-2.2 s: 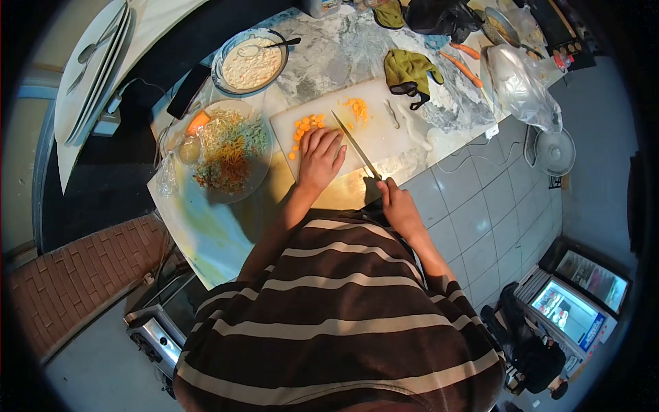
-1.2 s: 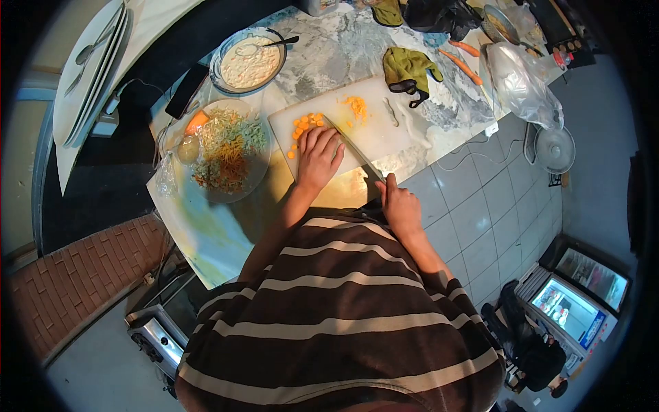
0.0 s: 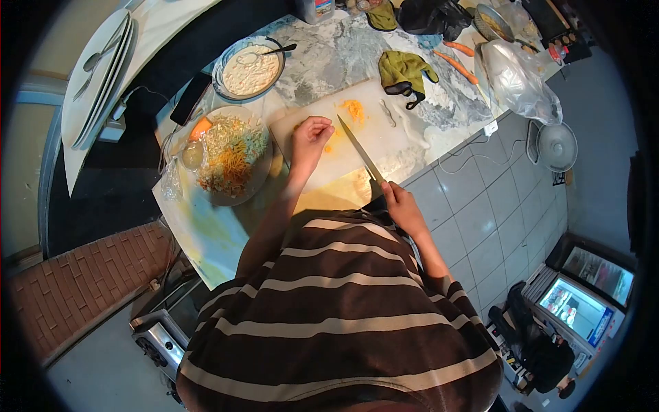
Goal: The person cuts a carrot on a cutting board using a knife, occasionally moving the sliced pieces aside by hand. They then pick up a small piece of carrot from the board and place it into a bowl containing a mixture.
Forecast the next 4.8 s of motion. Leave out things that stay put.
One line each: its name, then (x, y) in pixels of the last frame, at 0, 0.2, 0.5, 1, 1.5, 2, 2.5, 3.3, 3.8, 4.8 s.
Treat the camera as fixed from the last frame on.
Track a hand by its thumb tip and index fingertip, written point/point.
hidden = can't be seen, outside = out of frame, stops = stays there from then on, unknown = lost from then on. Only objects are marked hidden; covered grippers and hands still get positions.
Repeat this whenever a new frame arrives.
left hand: (332, 124)/(330, 120) (335, 122)/(332, 118) (335, 122)/(337, 115) (343, 141)/(341, 126) stops

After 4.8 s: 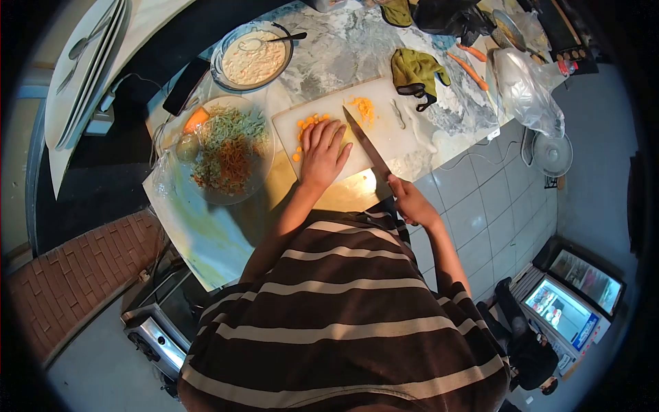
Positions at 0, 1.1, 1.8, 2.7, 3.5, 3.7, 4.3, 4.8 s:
long kitchen knife with black handle: (372, 151) (379, 165) (401, 174) (369, 162) (366, 155) stops
left hand: (350, 143)/(342, 125) (353, 126)/(355, 121) (348, 115)/(353, 101) (348, 154)/(342, 135) stops
right hand: (391, 174)/(393, 182) (402, 191)/(399, 215) (414, 203)/(407, 221) (389, 186)/(392, 192) (387, 181)/(390, 188) (385, 180)/(389, 187) (384, 182)/(388, 188) (378, 183)/(384, 186)

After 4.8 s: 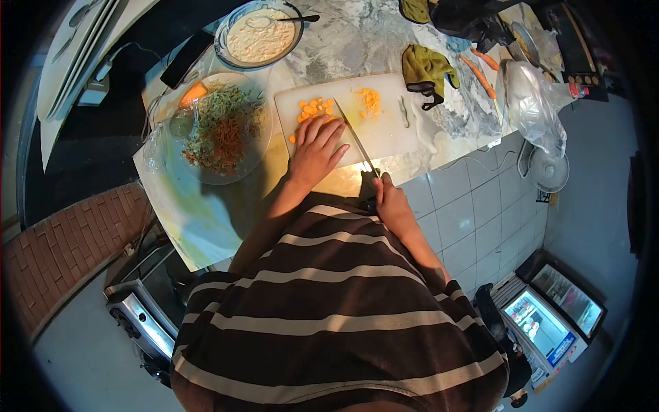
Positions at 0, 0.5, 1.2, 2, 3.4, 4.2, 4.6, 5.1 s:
long kitchen knife with black handle: (361, 147) (368, 143) (384, 143) (376, 151) stops
left hand: (347, 144)/(343, 123) (354, 142)/(347, 117) (357, 136)/(359, 114) (354, 150)/(351, 125) (356, 153)/(353, 125) unknown
right hand: (375, 178)/(381, 182) (382, 173)/(394, 177) (393, 173)/(392, 183) (386, 183)/(386, 190) (386, 182)/(390, 190) stops

